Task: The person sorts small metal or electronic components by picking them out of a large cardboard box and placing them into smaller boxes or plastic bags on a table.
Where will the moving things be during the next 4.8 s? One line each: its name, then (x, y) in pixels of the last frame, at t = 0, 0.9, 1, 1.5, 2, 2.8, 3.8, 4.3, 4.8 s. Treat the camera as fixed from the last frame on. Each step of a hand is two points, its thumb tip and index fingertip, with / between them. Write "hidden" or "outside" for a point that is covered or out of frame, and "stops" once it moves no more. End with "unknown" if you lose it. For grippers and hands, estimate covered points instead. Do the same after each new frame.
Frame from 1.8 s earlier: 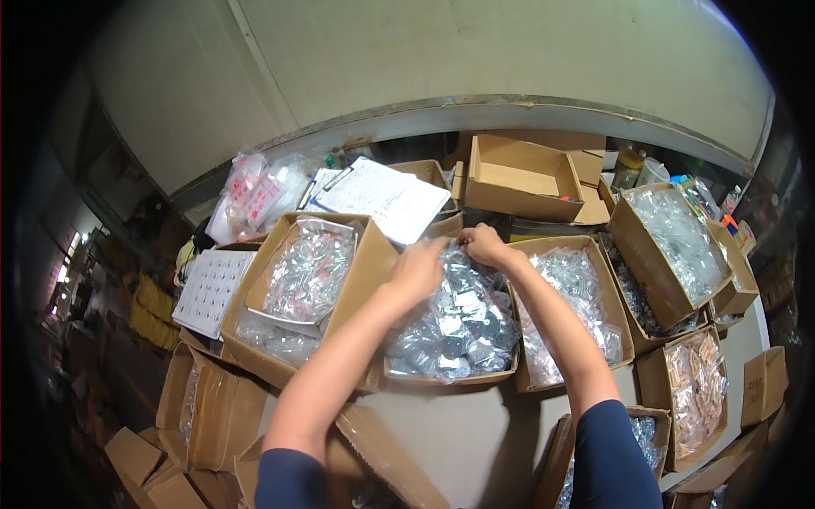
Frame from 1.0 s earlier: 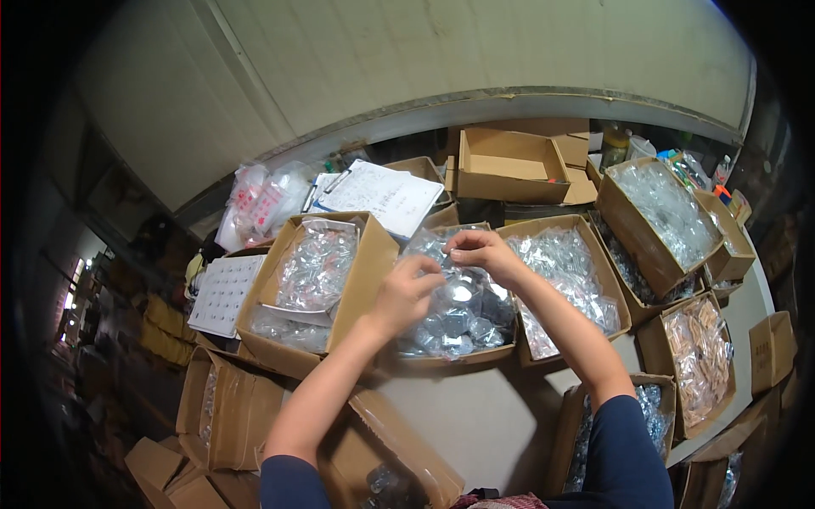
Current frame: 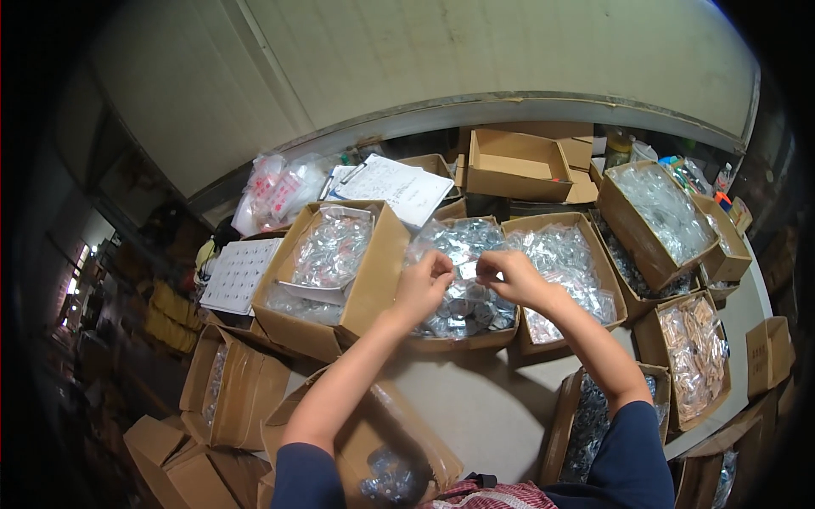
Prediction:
small zip bag of metal plates: (463, 271) (471, 308) (476, 314) (431, 398) (438, 427) (454, 431) (458, 423) (446, 438) (429, 445)
left hand: (452, 278)/(452, 267) (444, 291)/(447, 286) (451, 315)/(454, 306) (447, 412)/(442, 374) (447, 445)/(442, 404) (456, 451)/(456, 410) (435, 425)/(436, 405) (420, 424)/(419, 423) (417, 433)/(411, 431)
right hand: (486, 279)/(484, 272) (485, 328)/(493, 312) (482, 336)/(492, 317) (467, 411)/(465, 359) (470, 429)/(456, 391) (468, 433)/(457, 407) (460, 401)/(445, 394) (460, 415)/(437, 402) (452, 437)/(446, 421)

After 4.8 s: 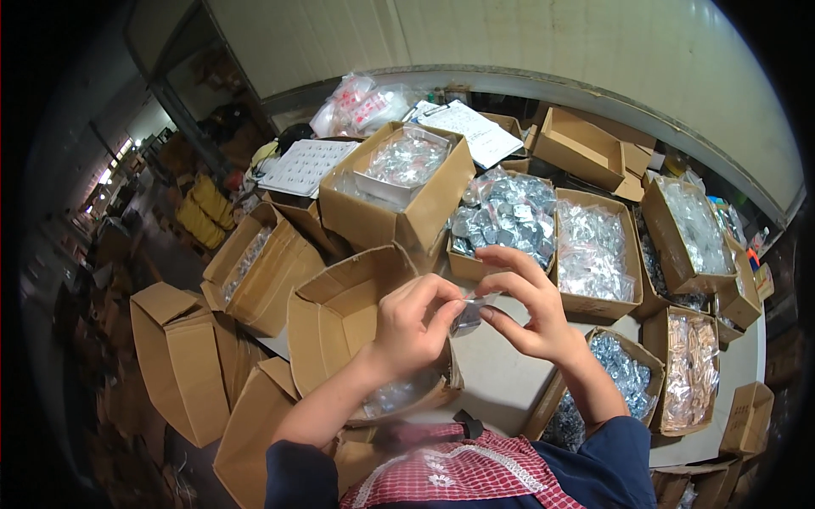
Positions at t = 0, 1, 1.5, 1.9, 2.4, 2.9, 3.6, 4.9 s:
bunch of zip bags of metal plates: (392, 397) (392, 397) (392, 397) hidden hidden hidden (391, 368) (416, 250)
left hand: (456, 304)/(453, 299) (459, 310)/(458, 306) (452, 310)/(452, 305) (440, 309)/(446, 292) (400, 375)/(409, 354) (411, 394)/(405, 379) (412, 396)/(417, 387) (409, 253)/(406, 218)
right hand: (487, 314)/(489, 293) (476, 318)/(481, 307) (496, 324)/(498, 317) (496, 321)/(498, 314) (536, 267)/(536, 263) (547, 270)/(548, 259) stops

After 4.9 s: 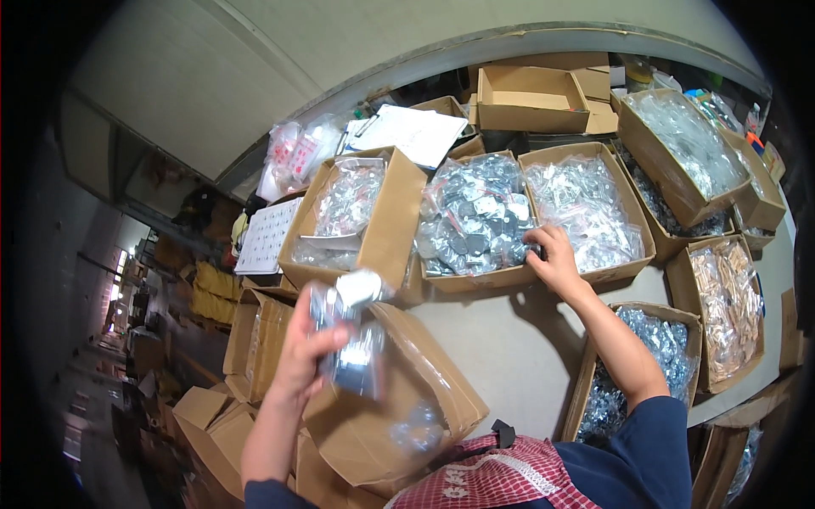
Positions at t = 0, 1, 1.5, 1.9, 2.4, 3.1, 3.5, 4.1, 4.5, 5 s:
bunch of zip bags of metal plates: (350, 333) (459, 204) hidden hidden hidden hidden hidden hidden hidden hidden
handful of zip bags of metal plates: (418, 430) (418, 430) (421, 415) (429, 421) (436, 407) (370, 346) (451, 192) (460, 183) (460, 183) hidden
small zip bag of metal plates: hidden hidden hidden hidden hidden hidden hidden (530, 201) (530, 183) (516, 168)
red-striped zip bag of metal plates: hidden hidden hidden (394, 437) (394, 437) (394, 437) (394, 437) (394, 437) (403, 429) (413, 419)
left hand: (350, 333)/(340, 290) (387, 231)/(399, 224) (425, 458)/(446, 429) (422, 425)/(434, 406) (439, 438)/(445, 418) (342, 359)/(344, 332) (437, 205)/(422, 184) (342, 350)/(346, 344) (405, 439)/(406, 411) (413, 435)/(411, 411)
right hand: (531, 254)/(529, 240) (528, 253)/(528, 236) (534, 244)/(540, 212) (532, 240)/(534, 223) (528, 243)/(530, 223) (530, 246)/(530, 232) (527, 248)/(532, 221) (535, 208)/(526, 195) (534, 200)/(536, 181) (524, 187)/(521, 170)

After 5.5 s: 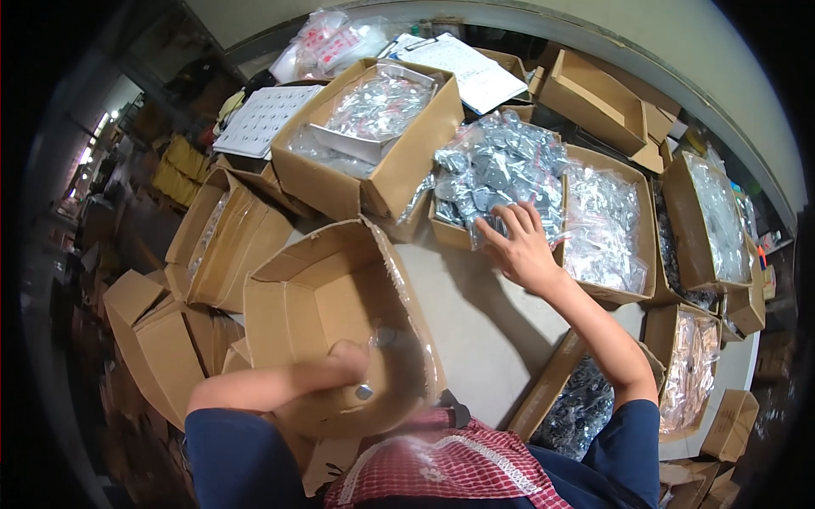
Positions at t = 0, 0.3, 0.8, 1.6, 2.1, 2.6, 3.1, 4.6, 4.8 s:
small zip bag of metal plates: (494, 224) (486, 209) (491, 227) hidden hidden hidden hidden hidden hidden
red-striped zip bag of metal plates: (367, 344) (372, 332) (363, 319) (389, 331) (298, 380) (282, 422) (293, 459) (241, 413) (235, 403)
left hand: (359, 369)/(356, 350) (373, 332)/(360, 312) (372, 308)/(371, 312) (425, 356)/(426, 312) (355, 383)/(366, 336) (352, 399)/(347, 353) (350, 413)/(357, 382) (288, 408)/(273, 374) (291, 405)/(275, 365)
right hand: (499, 248)/(485, 218) (492, 231)/(472, 208) (494, 252)/(482, 233) (418, 324)/(420, 315) (360, 335)/(363, 341) (348, 368)/(354, 372) (355, 386)/(355, 387) (362, 364)/(354, 361) (370, 360)/(357, 357)

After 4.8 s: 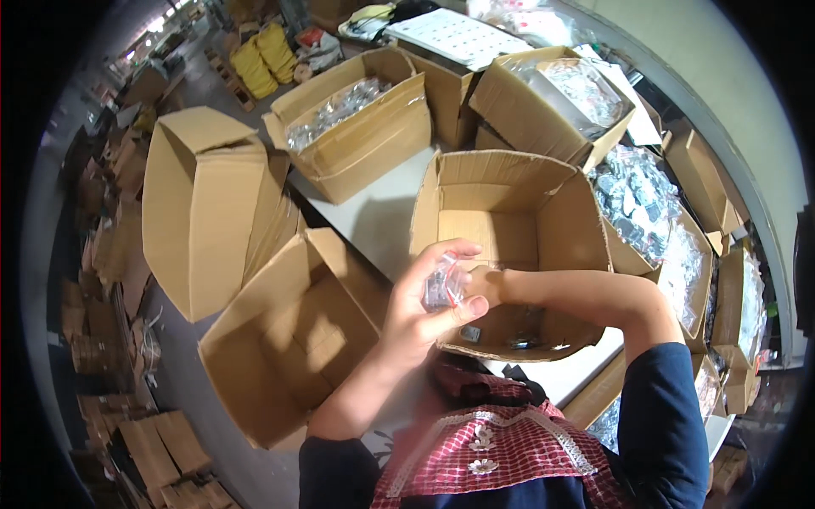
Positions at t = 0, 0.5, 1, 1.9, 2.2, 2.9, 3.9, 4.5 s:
red-striped zip bag of metal plates: (444, 284) (451, 266) (512, 276) (534, 272) (534, 268) (569, 246) (550, 248) (556, 254)
left hand: (486, 310)/(480, 257) (482, 289)/(481, 251) (525, 297)/(538, 260) (537, 314)/(560, 265) (529, 312)/(553, 255) (548, 234)/(554, 220) (549, 229)/(553, 226) (555, 236)/(557, 230)
right hand: (464, 302)/(448, 295) (489, 241)/(480, 230) (569, 265)/(552, 259) (571, 262)/(572, 248) (574, 272)/(572, 252) (596, 253)/(606, 243) (566, 253)/(577, 239) (578, 258)/(583, 248)

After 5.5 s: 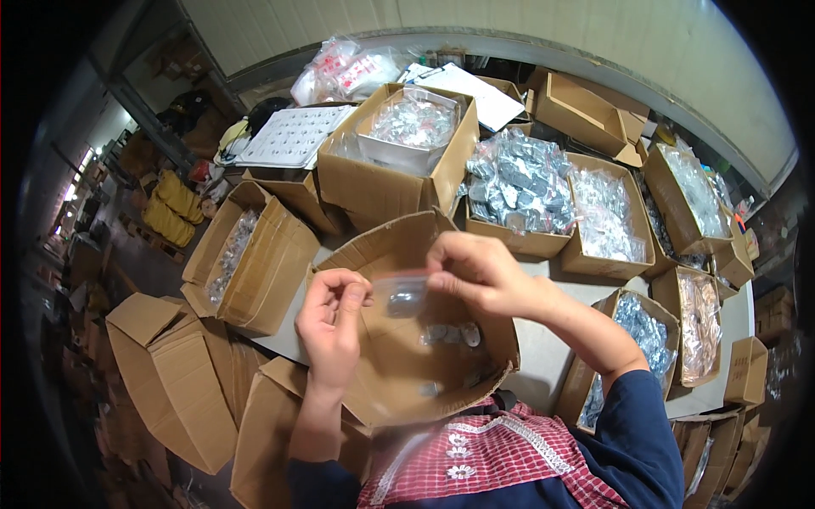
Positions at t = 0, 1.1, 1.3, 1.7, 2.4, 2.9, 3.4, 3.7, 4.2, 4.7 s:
red-striped zip bag of metal plates: (401, 294) (494, 157) (493, 156) hidden hidden hidden hidden hidden hidden hidden
few clear bags of metal parts: (451, 335) (451, 335) (451, 335) (451, 335) (463, 335) (464, 335) (479, 378) (471, 380) (440, 324) (458, 353)
left hand: (355, 287)/(355, 280) (334, 307)/(336, 298) (334, 302)/(339, 297) (386, 308)/(391, 285) (439, 338)/(437, 336) (459, 344)/(459, 330) (485, 386)/(480, 377) (483, 380)/(478, 373) (441, 331)/(435, 326) (454, 350)/(462, 336)
right hand: (437, 278)/(443, 266) (499, 151)/(480, 151) (504, 144)/(492, 141) (500, 241)/(487, 240) (599, 299)/(595, 285) (586, 293)/(590, 274) (578, 294)/(580, 277) (576, 299)/(573, 287) (572, 297)/(565, 291) (487, 337)/(473, 323)

